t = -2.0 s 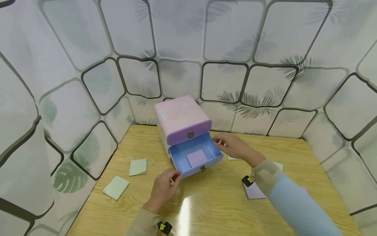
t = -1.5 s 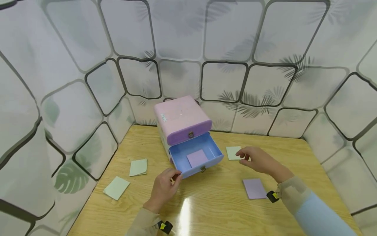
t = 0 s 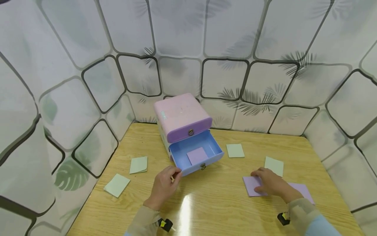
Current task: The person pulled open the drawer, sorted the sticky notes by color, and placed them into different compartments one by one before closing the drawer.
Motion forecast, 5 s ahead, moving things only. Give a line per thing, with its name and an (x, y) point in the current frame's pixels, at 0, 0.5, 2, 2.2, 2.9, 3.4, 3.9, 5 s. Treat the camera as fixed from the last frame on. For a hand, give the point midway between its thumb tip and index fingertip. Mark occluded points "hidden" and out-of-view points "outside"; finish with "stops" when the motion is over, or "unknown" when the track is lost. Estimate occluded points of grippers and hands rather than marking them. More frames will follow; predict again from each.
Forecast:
purple sticky note pad: (254, 186) (254, 186) (252, 188) (252, 188) (248, 184) (245, 174) (241, 164) (220, 147)
right hand: (252, 182) (252, 183) (251, 181) (250, 179) (246, 174) (245, 165) (239, 154) (219, 138)

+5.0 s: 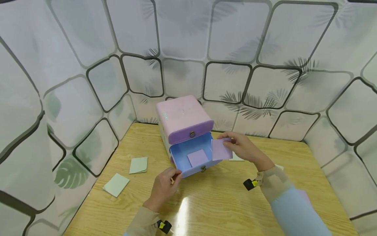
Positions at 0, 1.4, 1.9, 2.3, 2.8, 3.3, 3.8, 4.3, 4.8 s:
purple sticky note pad: (221, 149) (201, 154) (200, 154) (198, 154) (197, 154) (196, 156) stops
right hand: (221, 140) (198, 145) (197, 146) (197, 148) (195, 148) (195, 151) (196, 153) stops

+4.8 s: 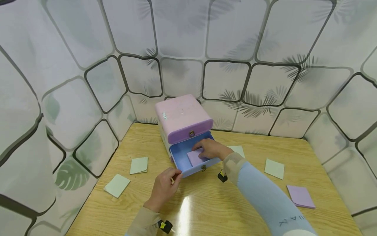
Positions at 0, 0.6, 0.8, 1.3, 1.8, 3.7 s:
right hand: (195, 154) (195, 152) (196, 147) (223, 132) (258, 137) unknown

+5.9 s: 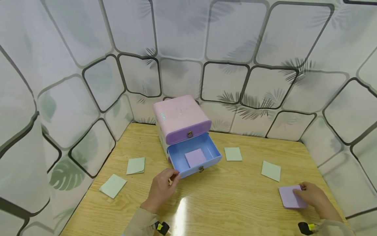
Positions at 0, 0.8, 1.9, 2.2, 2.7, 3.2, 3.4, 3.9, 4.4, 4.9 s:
purple sticky note pad: (292, 197) (276, 185) (239, 156) (230, 149) (212, 145) (201, 149) (199, 150) (196, 152) (195, 153) (195, 155)
right hand: (295, 189) (276, 175) (242, 147) (234, 141) (214, 137) (201, 141) (198, 142) (195, 145) (195, 146) (193, 149)

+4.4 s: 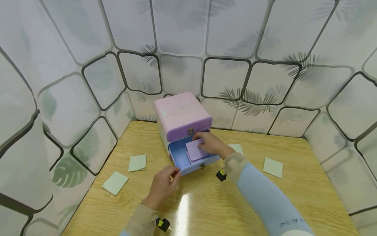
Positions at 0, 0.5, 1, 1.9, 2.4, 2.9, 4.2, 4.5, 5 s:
left hand: (181, 172) (181, 173) (181, 173) (181, 173) (181, 173) (181, 173) (168, 134) (173, 124) (178, 120)
right hand: (195, 143) (194, 147) (195, 148) (196, 150) (197, 146) (201, 153) (206, 174) (203, 173) (201, 172)

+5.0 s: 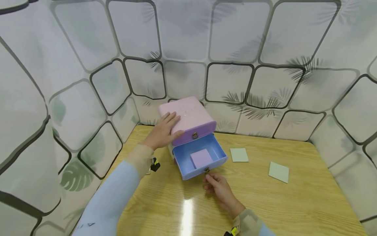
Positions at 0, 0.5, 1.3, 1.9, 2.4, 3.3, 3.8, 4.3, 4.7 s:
blue plastic drawer: (200, 159) (200, 158) (200, 158) (201, 157) (199, 154) (196, 147) (195, 145) stops
right hand: (205, 176) (205, 174) (205, 173) (205, 168) (203, 163) (198, 153) (196, 149) (194, 147) (194, 147)

